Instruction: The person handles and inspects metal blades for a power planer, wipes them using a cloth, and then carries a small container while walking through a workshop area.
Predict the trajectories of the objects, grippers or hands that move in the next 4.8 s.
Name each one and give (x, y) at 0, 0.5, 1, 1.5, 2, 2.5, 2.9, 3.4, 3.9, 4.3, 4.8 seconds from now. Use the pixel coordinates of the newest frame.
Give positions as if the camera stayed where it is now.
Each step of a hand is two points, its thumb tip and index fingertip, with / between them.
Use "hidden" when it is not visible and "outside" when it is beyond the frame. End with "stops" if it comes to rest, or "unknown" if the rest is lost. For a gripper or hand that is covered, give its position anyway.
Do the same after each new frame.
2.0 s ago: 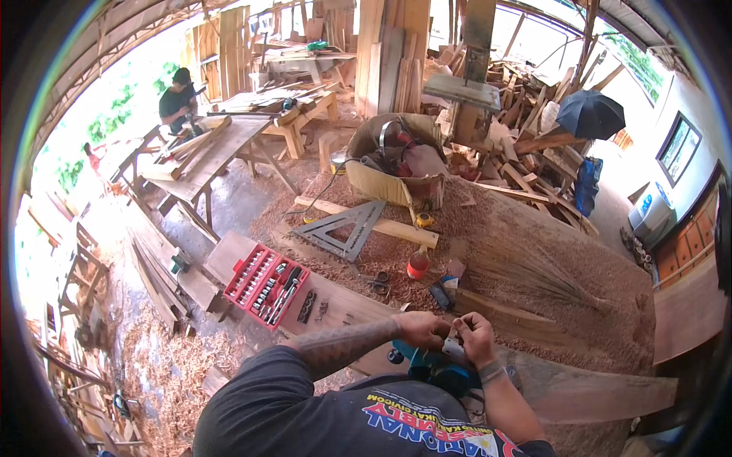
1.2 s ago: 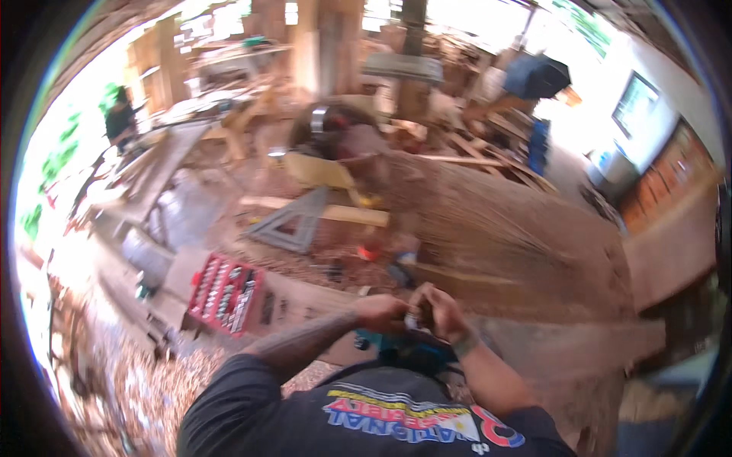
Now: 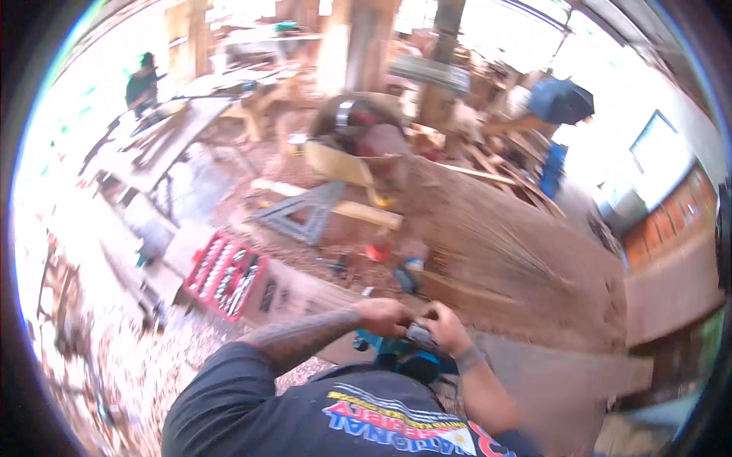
right hand: (420, 319)/(423, 316) (436, 320)/(431, 311) stops

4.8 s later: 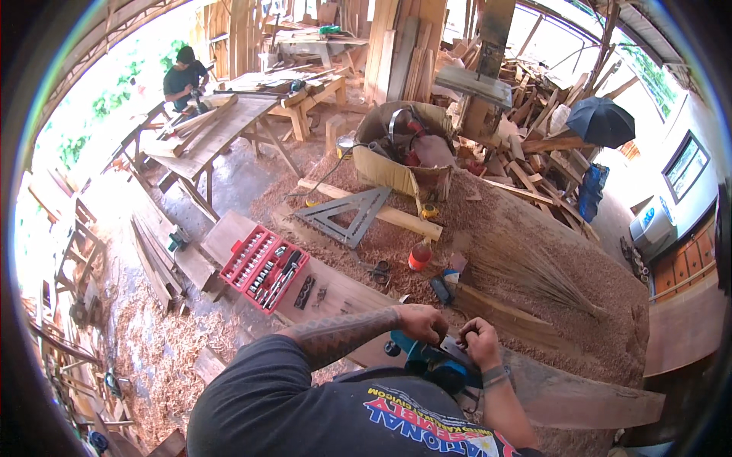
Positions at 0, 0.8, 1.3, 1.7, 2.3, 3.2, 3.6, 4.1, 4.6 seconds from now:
small metal bolt: hidden hidden hidden hidden (445, 334) (335, 321) (331, 323) (325, 322) hidden
left hand: (436, 342)/(439, 340) (440, 343)/(436, 339) (437, 343)/(439, 340) (439, 342)/(438, 336) (445, 336)/(444, 328) (332, 331)/(329, 324) (330, 330)/(327, 321) (324, 325)/(325, 320) (412, 325)/(412, 318)
right hand: (470, 334)/(464, 332) (469, 334)/(464, 332) (470, 334)/(463, 332) (469, 335)/(464, 332) (436, 347)/(441, 339) (436, 345)/(448, 330) (437, 346)/(447, 330) (436, 346)/(441, 331) (442, 327)/(439, 328)

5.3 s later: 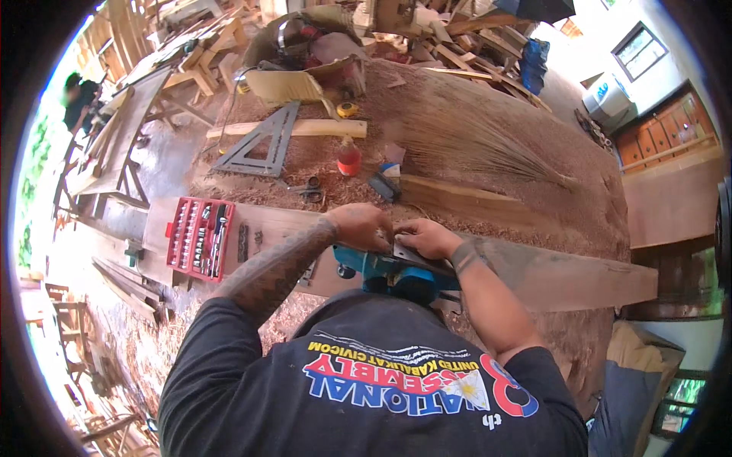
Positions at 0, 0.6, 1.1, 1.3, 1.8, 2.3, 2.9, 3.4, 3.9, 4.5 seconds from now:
teal power planer: (391, 266) (396, 270) (395, 267) (396, 267) (394, 272) (390, 269) (406, 262) (409, 266) (397, 270) (395, 271)
left hand: (386, 247)/(385, 239) (392, 254)/(393, 244) (391, 255)/(394, 243) (389, 255)/(399, 243) (383, 257)/(391, 246) (384, 253)/(394, 247) (398, 249)/(402, 240) (399, 253)/(411, 240) (387, 257)/(390, 249) (384, 251)/(386, 243)

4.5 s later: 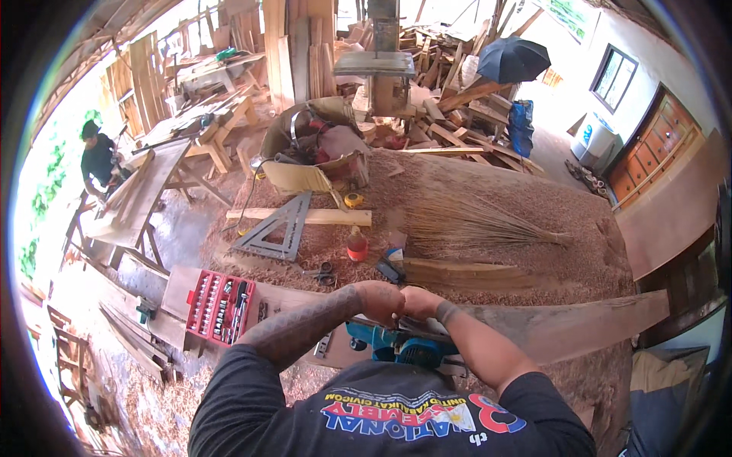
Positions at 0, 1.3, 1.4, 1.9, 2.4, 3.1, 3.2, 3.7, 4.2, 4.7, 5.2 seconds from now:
left hand: (389, 324)/(391, 318) (397, 322)/(400, 316) (399, 325)/(403, 317) (401, 323)/(403, 311) (397, 322)/(403, 315) (379, 321)/(378, 309) (376, 323)/(375, 313) (385, 334)/(389, 320) (383, 329)/(385, 305) (398, 321)/(388, 310) (394, 316)/(382, 308)
right hand: (394, 315)/(393, 310) (401, 309)/(399, 307) (404, 310)/(400, 305) (402, 303)/(396, 294) (405, 307)/(400, 300) (395, 311)/(395, 310) stops

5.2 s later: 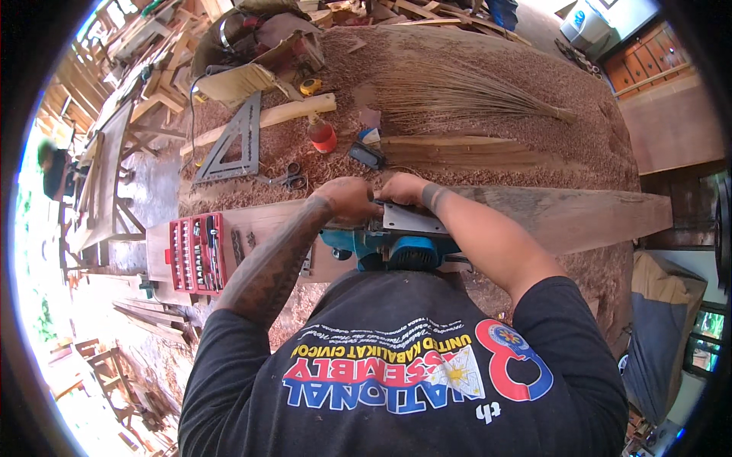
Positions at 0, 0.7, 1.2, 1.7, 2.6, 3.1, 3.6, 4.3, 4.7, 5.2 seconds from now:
teal power planer: (392, 236) (392, 237) (388, 238) (389, 237) (345, 253) stops
flat steel planer blade: hidden hidden (378, 218) (378, 214) (378, 185) (338, 174) (317, 191) (346, 196) (345, 197) (347, 212)
dark blade clamp plate with holes: (378, 216) (378, 216) (375, 216) (376, 213) (366, 163) (334, 156) (304, 167) (265, 243) (267, 247) (248, 256)
left hand: (381, 212)/(366, 203) (379, 204)/(363, 204) (376, 206)/(367, 205) (368, 198)/(360, 201) (374, 162)/(369, 153) (336, 158)/(330, 131) (316, 176)/(314, 157) (266, 238)/(262, 230) (261, 243)/(258, 238) (323, 225)/(327, 226)
right hand: (371, 199)/(382, 199) (380, 194)/(383, 197) (381, 196)/(375, 191) (382, 204)/(374, 200) (381, 151)/(383, 166) (346, 172)/(344, 180) (323, 199)/(322, 191) (356, 209)/(356, 206) (355, 210)/(353, 207) (362, 226)/(349, 224)

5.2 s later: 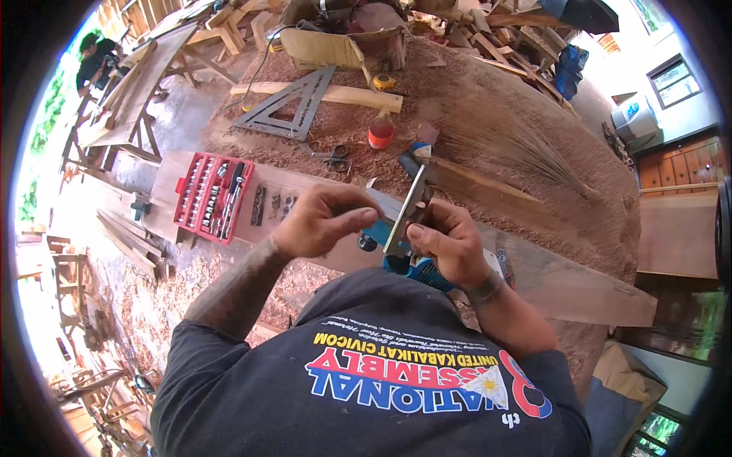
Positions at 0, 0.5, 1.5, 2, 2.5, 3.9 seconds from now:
flat steel planer blade: (406, 210) (470, 254) (468, 232) (460, 219) (450, 198) (467, 221)
left hand: (374, 215)/(373, 217) (432, 254)/(434, 258) (407, 245)/(430, 202) (400, 220)/(408, 201) (383, 201)/(386, 177) (392, 206)/(402, 186)
right hand: (415, 228)/(400, 222) (435, 269)/(441, 262) (488, 249)/(468, 240) (478, 243)/(461, 230) (496, 225)/(477, 217) (512, 249)/(503, 240)

